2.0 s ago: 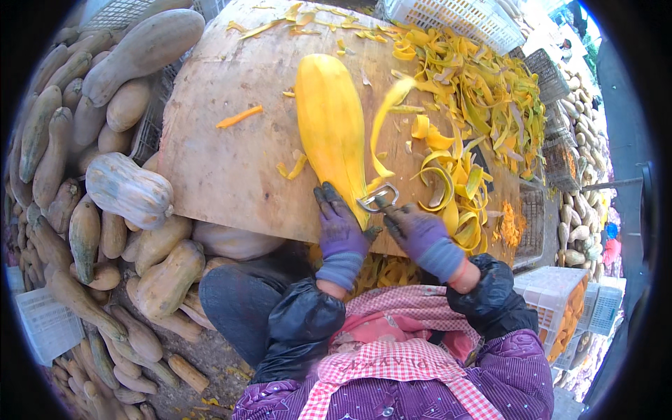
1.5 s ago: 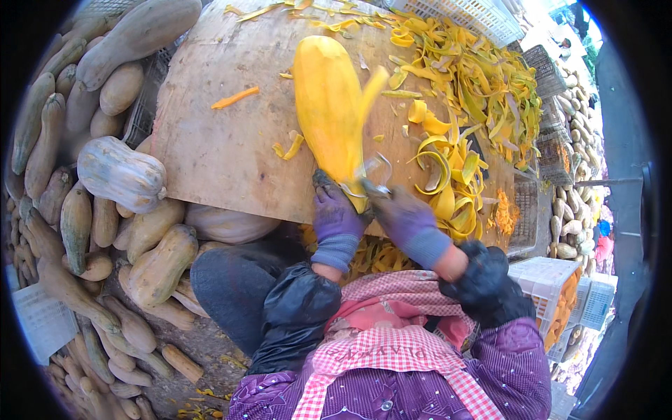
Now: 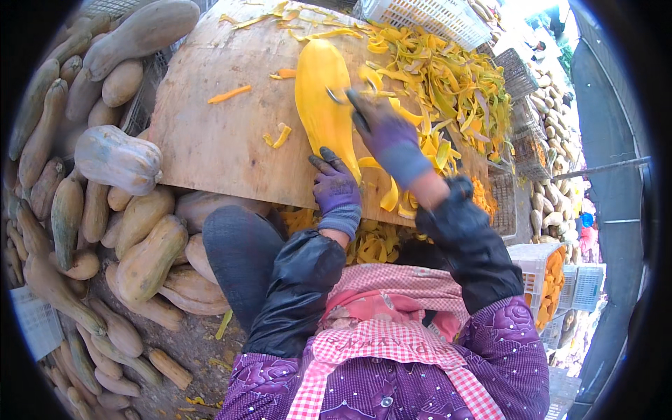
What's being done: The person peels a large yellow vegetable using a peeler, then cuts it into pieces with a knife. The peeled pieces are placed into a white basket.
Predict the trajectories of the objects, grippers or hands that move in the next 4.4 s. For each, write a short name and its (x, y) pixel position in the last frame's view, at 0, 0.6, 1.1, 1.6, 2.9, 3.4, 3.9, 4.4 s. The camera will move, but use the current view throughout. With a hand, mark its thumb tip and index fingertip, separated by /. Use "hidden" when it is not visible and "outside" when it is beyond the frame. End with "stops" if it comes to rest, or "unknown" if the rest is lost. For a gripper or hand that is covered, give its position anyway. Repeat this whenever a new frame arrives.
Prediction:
large yellow squash: (324, 108) (322, 107) (329, 102) (349, 88) (306, 105) stops
metal Y-shaped peeler: (340, 96) (330, 77) (320, 40) (340, 92) (335, 44) (343, 76) (342, 130) (344, 143)
left hand: (347, 179)/(322, 150) (340, 176)/(326, 147) (347, 174)/(351, 143) (364, 173)/(362, 151) (352, 181)/(319, 140) (348, 183)/(310, 145) (345, 186)/(306, 148) (343, 186)/(303, 147)
right hand: (357, 117)/(352, 95) (330, 93)/(328, 80) (326, 51)/(325, 42) (340, 118)/(344, 106) (344, 54)/(343, 44) (359, 92)/(352, 78) (359, 146)/(352, 121) (355, 144)/(345, 122)

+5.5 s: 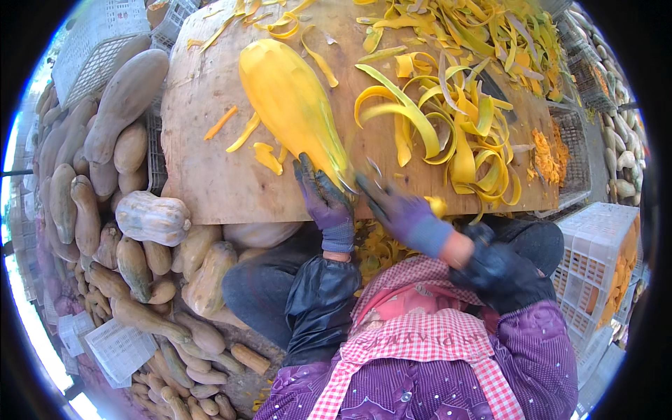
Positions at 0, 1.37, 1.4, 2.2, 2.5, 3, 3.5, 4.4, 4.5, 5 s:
large yellow squash: (293, 110) (306, 110) (305, 109) (305, 107) (304, 106) (298, 96) (299, 105) (286, 121) (285, 123) (299, 118)
metal Y-shaped peeler: (360, 181) (338, 96) (331, 86) (371, 180) (376, 200) (399, 204) (380, 172) (303, 68) (322, 149) (350, 148)
left hand: (322, 177)/(304, 159) (323, 166)/(313, 147) (322, 165)/(312, 146) (314, 151)/(298, 133) (312, 146)/(289, 132) (358, 148)/(295, 126) (340, 182)/(273, 153) (329, 186)/(281, 148) (323, 189)/(283, 152) (352, 187)/(289, 160)
right hand: (371, 207)/(358, 175) (364, 182)/(356, 156) (357, 177)/(349, 151) (381, 211)/(371, 183) (379, 225)/(374, 201) (408, 241)/(408, 217) (392, 199)/(391, 171) (315, 84)/(304, 69) (343, 162)/(328, 140) (352, 163)/(349, 145)

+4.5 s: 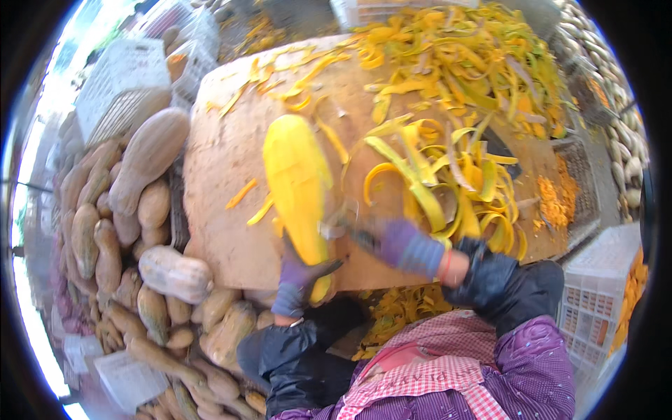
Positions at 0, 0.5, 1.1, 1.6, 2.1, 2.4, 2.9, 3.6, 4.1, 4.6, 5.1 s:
large yellow squash: (301, 199) (314, 195) (319, 189) (320, 186) (324, 193) (325, 195) (330, 192) (326, 190) (328, 190) (327, 190) (321, 191)
metal Y-shaped peeler: (336, 227) (362, 223) (355, 212) (360, 234) (373, 240) (325, 169) (364, 215) (324, 182) (365, 221) (396, 249) (381, 173)
left hand: (337, 263)/(300, 226) (364, 259)/(306, 234) (376, 262)/(316, 233) (379, 259)/(320, 231) (380, 269)/(324, 248) (384, 271)/(329, 251) (403, 263)/(349, 243) (407, 255)/(357, 241) (391, 259)/(361, 242) (389, 257)/(358, 240) (401, 234)/(334, 227)
right hand: (355, 238)/(341, 218) (364, 237)/(361, 220) (372, 211)/(360, 191) (375, 239)/(359, 224) (385, 262)/(373, 238) (345, 194)/(336, 164) (383, 239)/(367, 212) (347, 204)/(327, 185) (383, 248)/(372, 221) (405, 272)/(399, 249) (402, 194)/(400, 180)

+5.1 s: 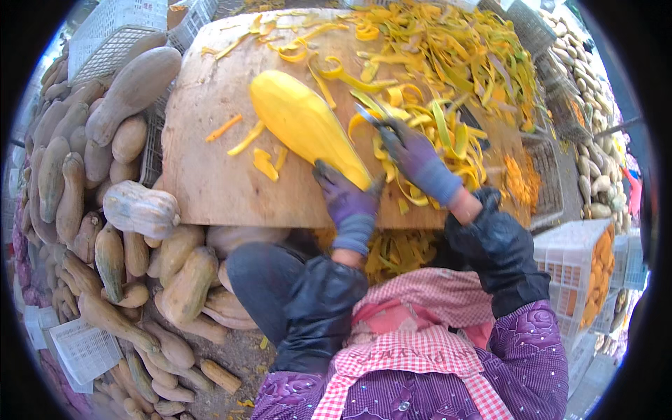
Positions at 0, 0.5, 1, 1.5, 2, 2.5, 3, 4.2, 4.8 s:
metal Y-shaped peeler: (368, 115) (346, 137) (363, 156) (302, 68) (311, 100) (295, 71) (312, 93) (331, 90) (337, 108)
left hand: (378, 178)/(315, 164) (384, 186)/(323, 169) (386, 186)/(326, 166) (359, 194)/(299, 169) (358, 195)/(300, 166) (353, 195)/(295, 171) (357, 192)/(298, 167) (321, 165)/(304, 151) (323, 160)/(303, 144)
right hand: (385, 135)/(383, 126) (363, 143)/(347, 129) (389, 171)/(369, 161) (316, 82)/(300, 65) (332, 114)/(311, 95) (309, 82)/(299, 72) (328, 114)/(321, 97) (344, 103)/(341, 85) (350, 130)/(347, 104)

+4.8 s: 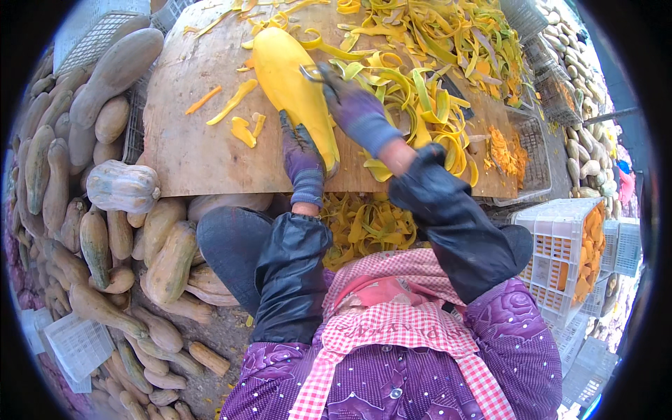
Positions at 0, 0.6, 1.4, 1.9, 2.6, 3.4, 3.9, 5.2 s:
large yellow squash: (295, 94) (297, 90) (304, 91) (305, 90) (297, 86) (305, 87) (299, 87) (282, 101)
metal Y-shaped peeler: (314, 72) (337, 153) (360, 168) (341, 154) (330, 83) (266, 29) (371, 113) (356, 115)
left hand: (301, 125)/(281, 111) (297, 126)/(287, 119) (294, 138)/(289, 131) (294, 140)/(292, 132) (344, 135)/(297, 128) (362, 151)/(305, 132) (355, 146)/(312, 136) (331, 168)/(272, 142)
right hand: (327, 94)/(324, 70) (341, 173)/(343, 146) (369, 192)/(364, 164) (362, 179)/(354, 147) (356, 108)/(346, 83) (268, 34)/(267, 26) (375, 143)/(377, 131) (366, 133)/(361, 117)

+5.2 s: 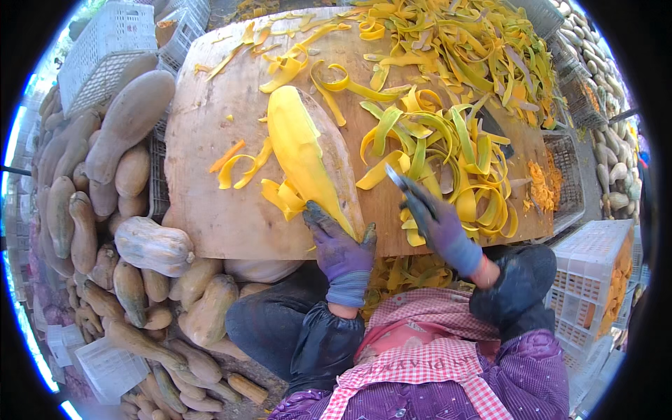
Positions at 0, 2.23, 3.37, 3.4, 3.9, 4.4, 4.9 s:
large yellow squash: (314, 160) (325, 156) (339, 152) (337, 152) (335, 154) (332, 152) (336, 157)
metal Y-shaped peeler: (397, 178) (375, 219) (384, 245) (386, 233) (391, 213) (373, 221) (370, 249)
left hand: (371, 230)/(307, 208) (379, 235)/(319, 208) (371, 239)/(330, 208) (369, 240)/(330, 208) (361, 236)/(329, 207) (354, 236)/(327, 210) (310, 223)/(293, 206)
right hand: (408, 200)/(401, 179) (382, 224)/(368, 203) (396, 254)/(392, 231) (398, 255)/(392, 232) (404, 239)/(401, 215) (377, 260)/(378, 234) (380, 272)/(374, 249)

